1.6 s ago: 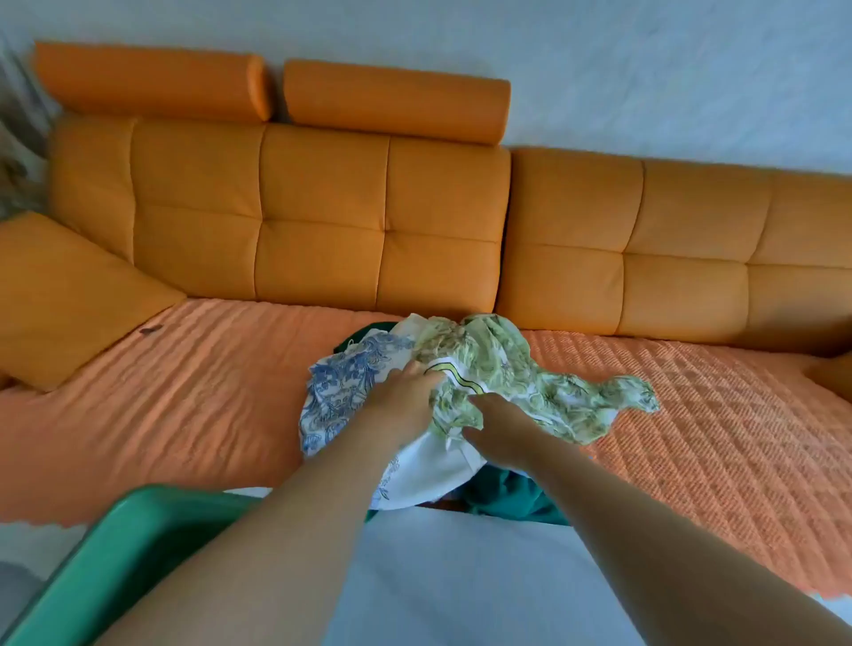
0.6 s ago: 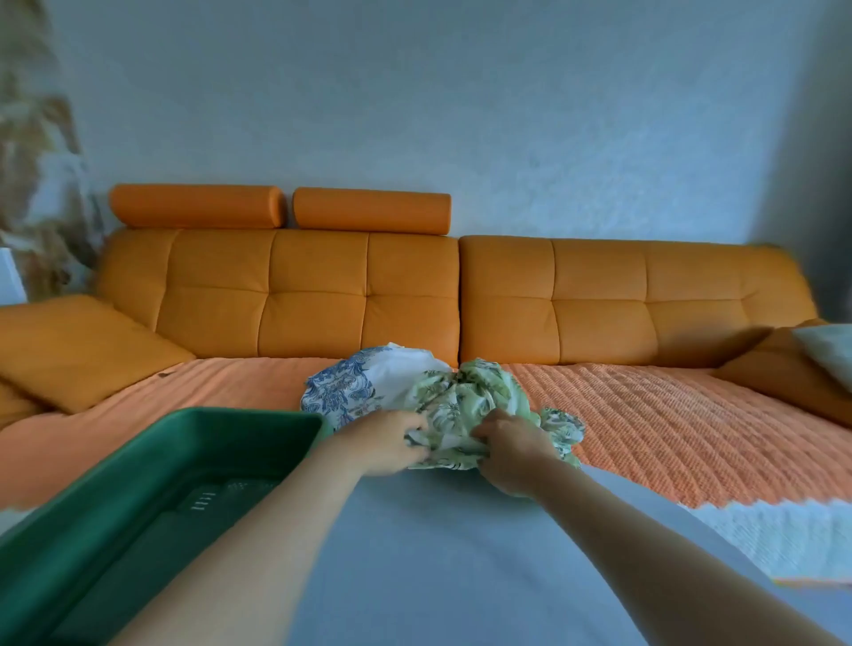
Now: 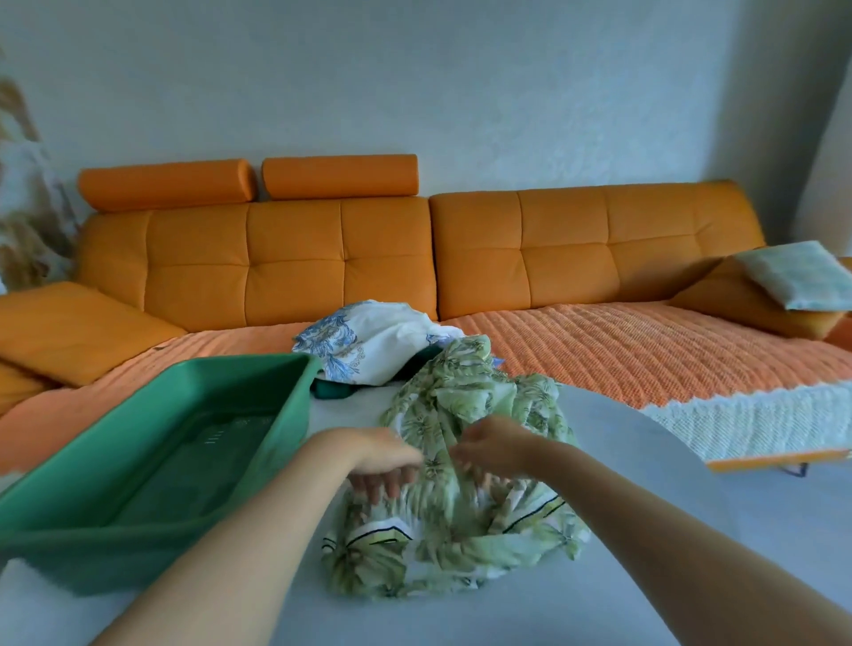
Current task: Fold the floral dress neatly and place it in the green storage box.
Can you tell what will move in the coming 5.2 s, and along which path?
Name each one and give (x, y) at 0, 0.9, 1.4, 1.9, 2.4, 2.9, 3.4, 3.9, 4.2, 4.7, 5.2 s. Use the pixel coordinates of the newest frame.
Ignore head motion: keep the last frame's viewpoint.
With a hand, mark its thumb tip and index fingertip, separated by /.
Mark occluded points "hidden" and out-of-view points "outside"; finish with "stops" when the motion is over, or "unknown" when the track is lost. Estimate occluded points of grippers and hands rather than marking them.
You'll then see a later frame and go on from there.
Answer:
green leaf-print floral dress: (455, 473) (453, 476) (459, 495) (446, 514) (457, 522) (446, 521) (450, 512) (439, 467) (424, 469) (425, 472) (446, 504)
left hand: (417, 467)/(408, 488) (376, 426)/(363, 423) (422, 455)/(440, 437) (415, 506)/(380, 487) (416, 432)/(449, 418) (351, 397)/(348, 388) (433, 461)/(433, 430) (378, 351)/(387, 351) (399, 416)/(423, 360) (353, 461)/(386, 416) (406, 472)/(385, 482)
right hand: (452, 448)/(458, 464) (494, 437)/(491, 421) (509, 446)/(497, 395) (520, 430)/(506, 424) (486, 444)/(470, 414) (507, 441)/(501, 443) (503, 427)/(508, 407) (496, 358)/(486, 349) (471, 406)/(449, 370) (504, 444)/(475, 436) (468, 462)/(456, 432)

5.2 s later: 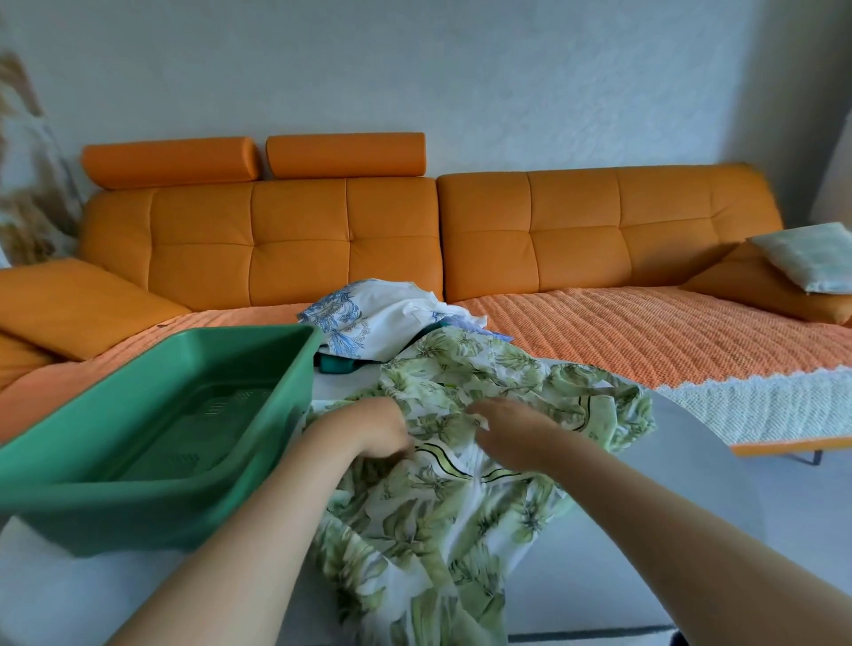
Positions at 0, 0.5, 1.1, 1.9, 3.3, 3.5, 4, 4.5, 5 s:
green leaf-print floral dress: (453, 473) (472, 472) (470, 480) (458, 474) (456, 458) (452, 457) (460, 461) stops
left hand: (412, 439)/(390, 449) (331, 456)/(328, 454) (375, 399)/(382, 393) (383, 406)/(391, 366) (466, 421)/(448, 382) (452, 414)/(451, 369) (529, 446)/(505, 390) (517, 444)/(491, 394) (455, 435)/(423, 419)
right hand: (476, 431)/(463, 402) (510, 469)/(507, 409) (417, 463)/(430, 393) (512, 377)/(501, 348) (503, 382)/(482, 364) (544, 381)/(536, 374) (559, 382)/(578, 374) (493, 410)/(488, 392) (474, 402)/(479, 391)

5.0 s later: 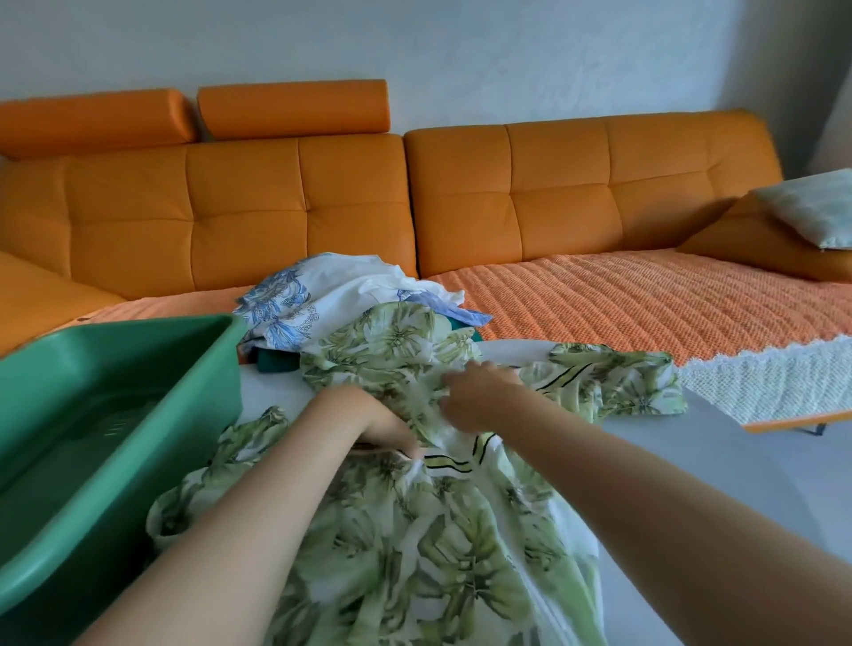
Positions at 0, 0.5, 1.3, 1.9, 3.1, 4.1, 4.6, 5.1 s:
green leaf-print floral dress: (433, 486) (411, 474) (377, 502) (364, 449) (383, 417) (394, 417) (395, 509) (401, 506)
left hand: (420, 450)/(383, 426) (379, 405)/(368, 369) outside/(356, 593) (279, 429)/(292, 422) (289, 446)/(296, 416) (317, 455)/(306, 413) (329, 591)/(298, 608) (279, 603)/(337, 584)
right hand: (444, 403)/(452, 386) (435, 389)/(443, 361) outside/(362, 566) (444, 424)/(396, 399) (484, 429)/(450, 405) (499, 381)/(497, 397) (499, 566)/(521, 560) (568, 523)/(514, 452)

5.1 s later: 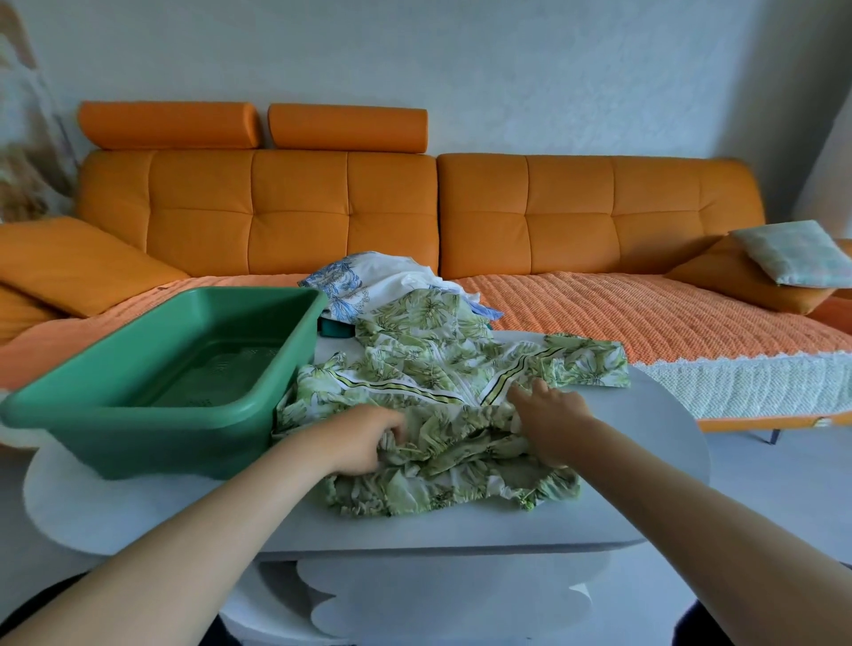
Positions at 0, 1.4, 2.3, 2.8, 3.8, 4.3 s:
green leaf-print floral dress: (442, 410) (439, 420) (432, 401) (437, 406) (429, 378) (432, 383)
left hand: (367, 455)/(402, 448) (380, 343)/(392, 352) (428, 364)/(416, 344) (432, 361)/(433, 361) (455, 449)/(472, 428) (389, 425)/(453, 410)
right hand: (546, 430)/(515, 388) (463, 345)/(461, 347) (429, 356)/(432, 325) (440, 360)/(440, 342) (489, 464)/(497, 439) (543, 427)/(494, 401)

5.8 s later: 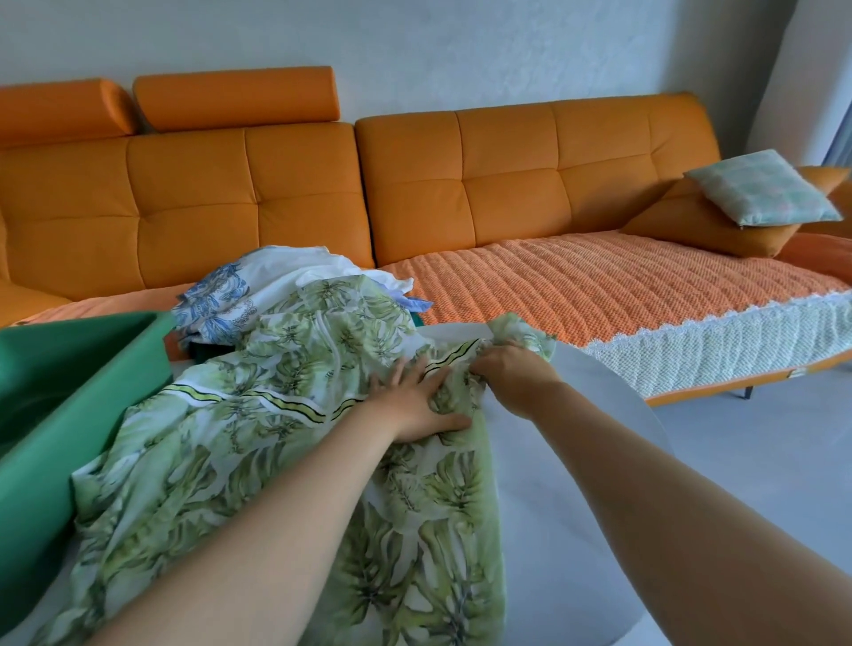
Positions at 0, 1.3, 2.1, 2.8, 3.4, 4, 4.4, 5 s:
green leaf-print floral dress: (339, 446) (389, 455) (333, 472) (322, 464) (311, 465) (316, 462) (304, 469) (315, 460)
left hand: (467, 418)/(446, 364) (242, 420)/(256, 395) (238, 428)/(250, 425) (92, 512)/(148, 508) (106, 612)/(211, 560) (133, 589)/(194, 579) (252, 642)/(290, 568) (258, 622)/(231, 631)
right hand: (492, 370)/(479, 374) (299, 403)/(309, 380) (238, 439)/(236, 447) (292, 540)/(256, 462) (392, 602)/(323, 503) (404, 487)/(359, 472) (419, 523)/(348, 502) (427, 498)/(384, 483)

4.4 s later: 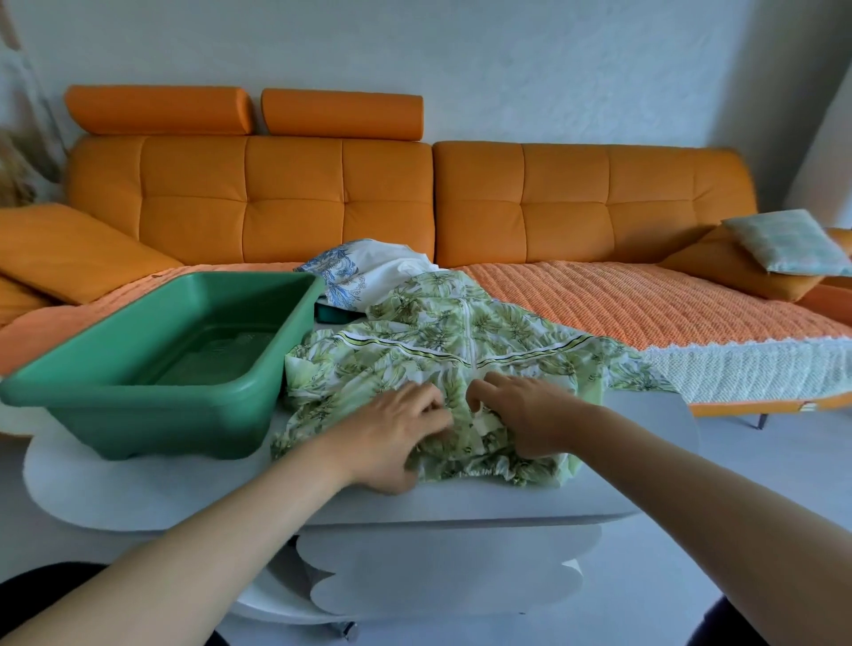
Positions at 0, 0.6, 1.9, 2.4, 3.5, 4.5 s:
green leaf-print floral dress: (453, 376) (458, 372) (465, 444) (454, 408) (447, 379) (462, 420)
left hand: (424, 466)/(448, 428) (432, 452)/(420, 451) (400, 403)/(353, 390) (403, 293)/(406, 292) (428, 261)/(426, 265) (394, 329)/(388, 326)
right hand: (520, 424)/(474, 404) (521, 414)/(491, 402) (441, 392)/(455, 379) (449, 316)/(444, 305) (451, 279)/(455, 281) (478, 333)/(472, 324)

